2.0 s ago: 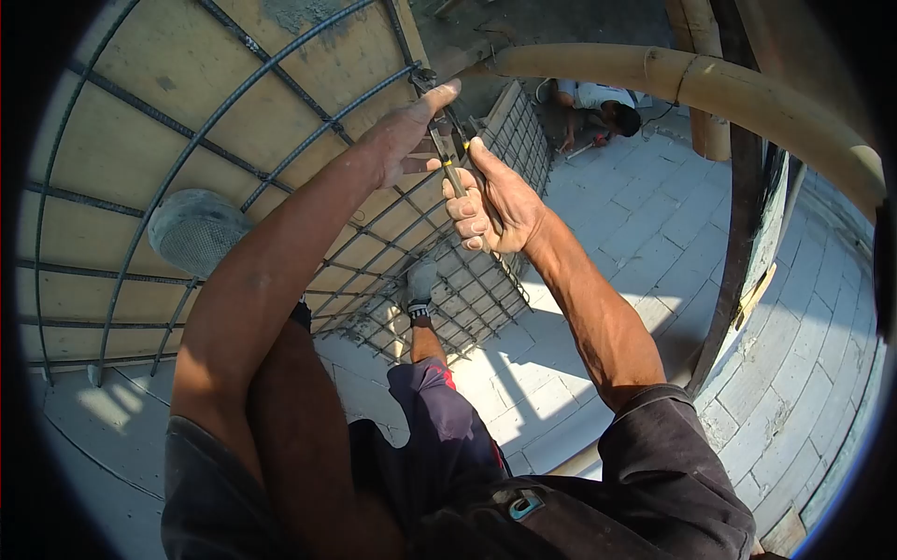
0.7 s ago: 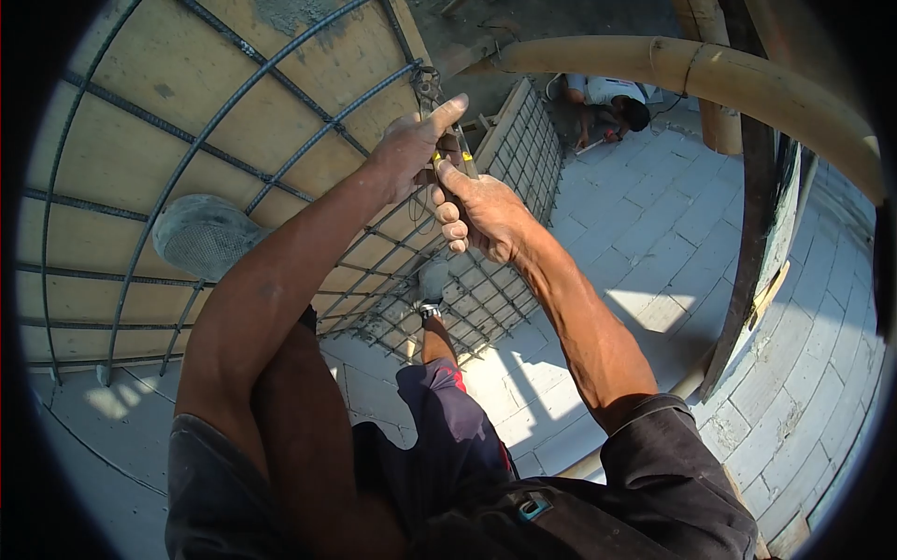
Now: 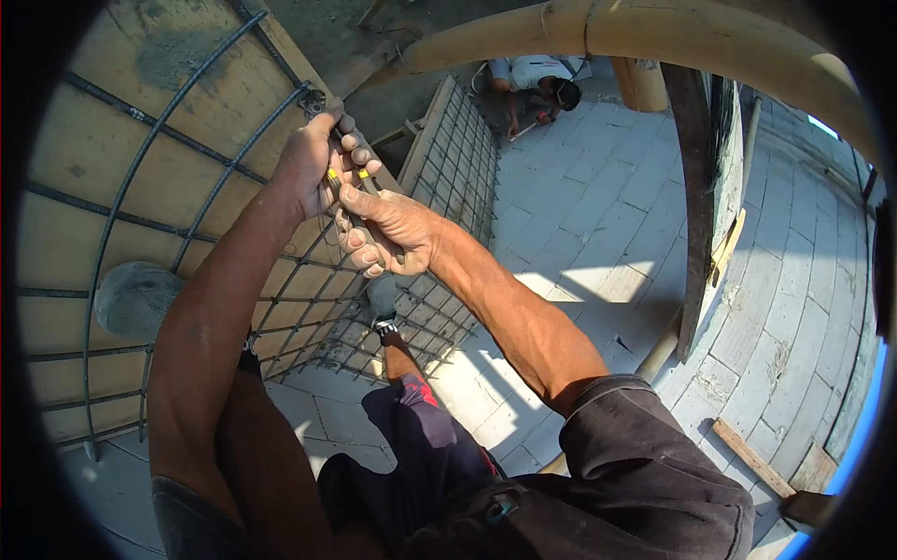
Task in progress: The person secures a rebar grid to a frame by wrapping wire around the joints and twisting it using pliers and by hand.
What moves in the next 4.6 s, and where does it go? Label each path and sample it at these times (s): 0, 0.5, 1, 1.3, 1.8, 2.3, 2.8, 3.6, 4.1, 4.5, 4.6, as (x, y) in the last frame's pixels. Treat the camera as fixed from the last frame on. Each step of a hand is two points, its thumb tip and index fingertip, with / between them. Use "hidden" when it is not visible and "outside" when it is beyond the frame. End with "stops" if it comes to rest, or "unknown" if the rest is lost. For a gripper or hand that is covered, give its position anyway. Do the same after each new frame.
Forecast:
thin tie wire: (322, 224) (317, 228) (311, 232) (308, 235) hidden hidden hidden hidden hidden hidden hidden
left hand: (337, 105)/(345, 127) (339, 102)/(350, 133) (346, 95)/(352, 126) (344, 95)/(343, 124) (338, 105)/(342, 128) (350, 110)/(342, 150) (340, 102)/(334, 130) stops
right hand: (350, 182)/(347, 223) (358, 222)/(376, 195) (335, 203)/(354, 224) (342, 196)/(342, 218) (356, 227)/(371, 202) (332, 209)/(335, 224) (343, 203)/(334, 225) (333, 204)/(342, 217) (339, 215)/(349, 213) (341, 207)/(351, 214) (336, 207)/(334, 220)

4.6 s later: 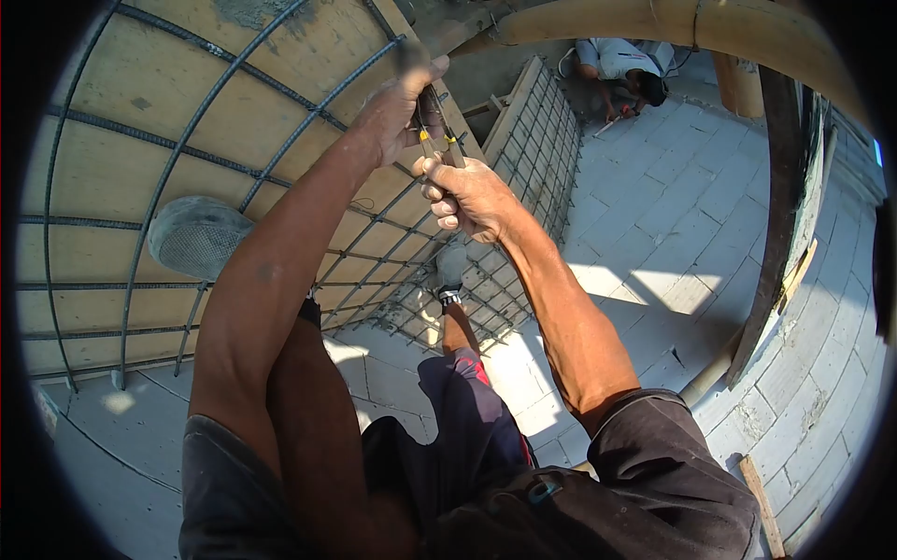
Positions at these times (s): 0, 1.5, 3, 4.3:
left hand: (441, 63)/(433, 90) (432, 53)/(447, 79) (439, 64)/(431, 89) (403, 102)/(398, 92)
right hand: (426, 164)/(421, 177) (411, 158)/(421, 186) (415, 173)/(428, 181) (423, 133)/(399, 146)

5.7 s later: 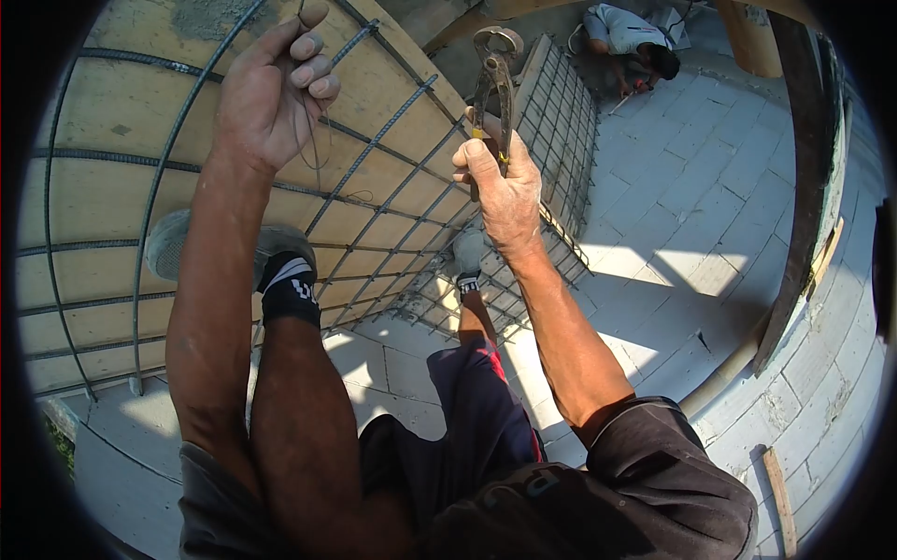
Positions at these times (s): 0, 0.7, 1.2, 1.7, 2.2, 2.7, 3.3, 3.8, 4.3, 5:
metal pliers with yellow bands: (491, 119) (460, 239) (457, 204) (431, 160) (416, 149) (405, 151) (403, 150) (386, 161) (406, 143) (399, 171)
thin tie wire: (308, 126) (377, 195) (399, 163) (355, 164) (343, 150) (345, 147) (341, 149) (341, 149) (348, 154) (369, 180)
left hand: (293, 28)/(328, 16) (450, 167)/(454, 175) (414, 182)/(411, 193) (347, 162)/(336, 162) (342, 165)/(330, 157) (337, 170)/(329, 149) (328, 162)/(321, 149) (330, 160)/(320, 153) (342, 162)/(334, 152) (372, 163)/(366, 158)
right hand: (471, 141)/(467, 131) (445, 222)/(438, 221) (439, 204)/(439, 206) (444, 170)/(429, 145) (427, 151)/(407, 132) (412, 150)/(395, 130) (412, 152)/(398, 135) (388, 174)/(388, 164) (397, 151)/(401, 141) (387, 165)/(382, 178)

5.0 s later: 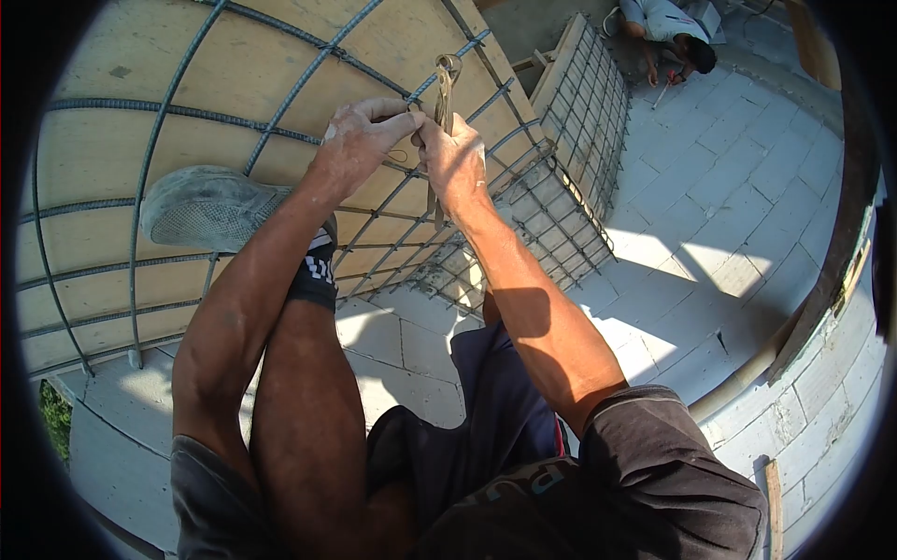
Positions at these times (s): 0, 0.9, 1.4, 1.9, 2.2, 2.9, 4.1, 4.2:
metal pliers with yellow bands: (442, 129) (427, 142) (437, 90) (423, 153) (429, 157) (463, 176) (485, 123) (485, 123)
thin tie wire: (406, 137) (402, 133) (405, 113) (416, 103) (442, 93) (417, 106) (427, 99) (426, 99)
left hand: (413, 116)/(404, 112) (406, 120)/(409, 110) (402, 115)/(409, 113) (420, 70)/(431, 89) (455, 83)/(452, 91) unknown
right hand: (428, 121)/(421, 136) (416, 151)/(430, 148) (426, 108)/(437, 101) (423, 118)/(418, 123) (424, 128)/(419, 135) (466, 220)/(473, 196) (520, 141)/(510, 104) (518, 146)/(512, 108)

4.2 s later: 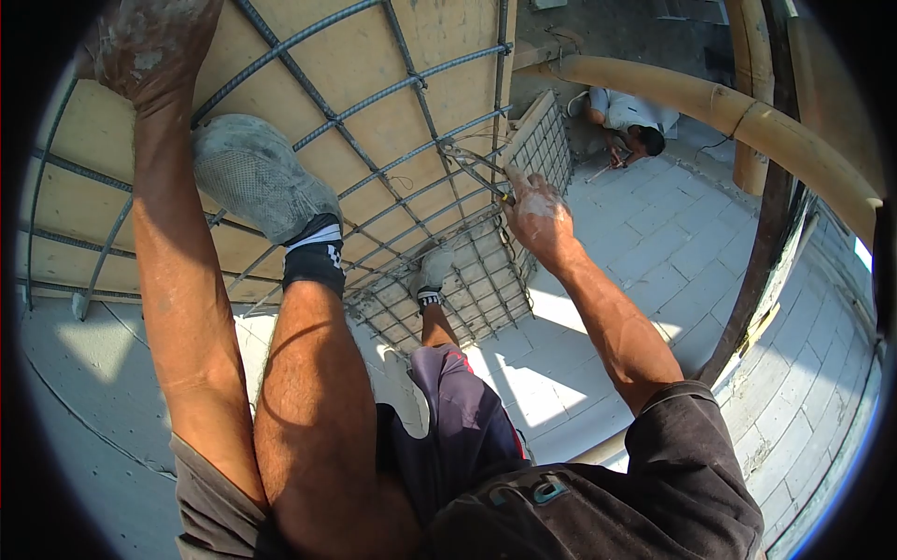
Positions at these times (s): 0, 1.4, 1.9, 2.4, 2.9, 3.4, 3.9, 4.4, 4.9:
metal pliers with yellow bands: (491, 178) (457, 217) (460, 219) (449, 247) (461, 293) (483, 261) (481, 226) (480, 194) (450, 205)
thin tie wire: (448, 144) (442, 154) (441, 159) (448, 167) (449, 165) (453, 163) (440, 158) (435, 159) (428, 160)
right hand: (512, 202)/(514, 172) (459, 240)/(447, 222) (470, 244)/(453, 217) (459, 270)/(453, 259) (466, 310)/(460, 294) (480, 279)/(473, 257) (489, 259)/(487, 229) (497, 226)/(486, 200) (442, 228)/(440, 253)

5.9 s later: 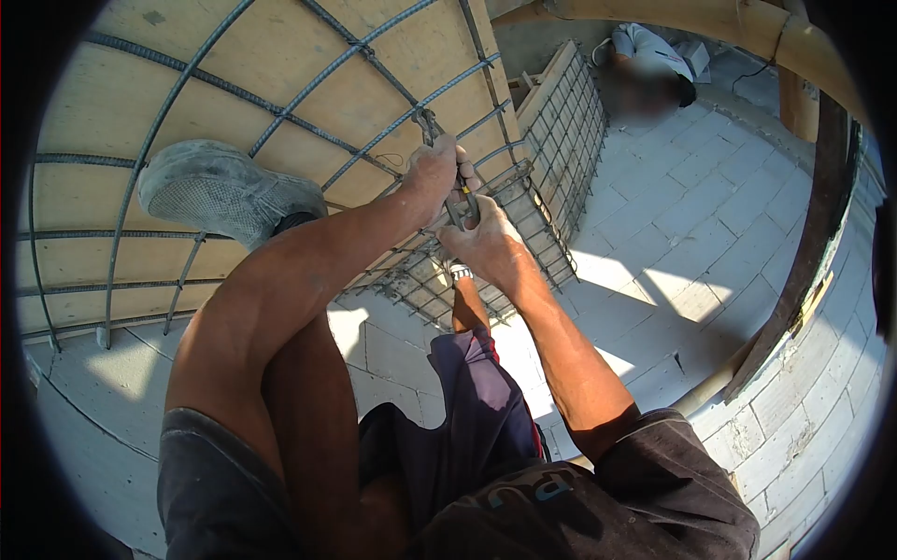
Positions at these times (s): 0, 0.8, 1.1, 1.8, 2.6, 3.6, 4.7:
left hand: (453, 138)/(461, 157) (469, 158)/(453, 170) (470, 140)/(467, 168) (458, 139)/(457, 162) (461, 125)/(458, 159) (444, 124)/(444, 148) (446, 132)/(451, 156)
right hand: (447, 235)/(469, 215) (443, 207)/(468, 222) (447, 207)/(456, 225) (440, 217)/(453, 194) (443, 200)/(439, 228) (441, 217)/(461, 206) (433, 220)/(426, 233)

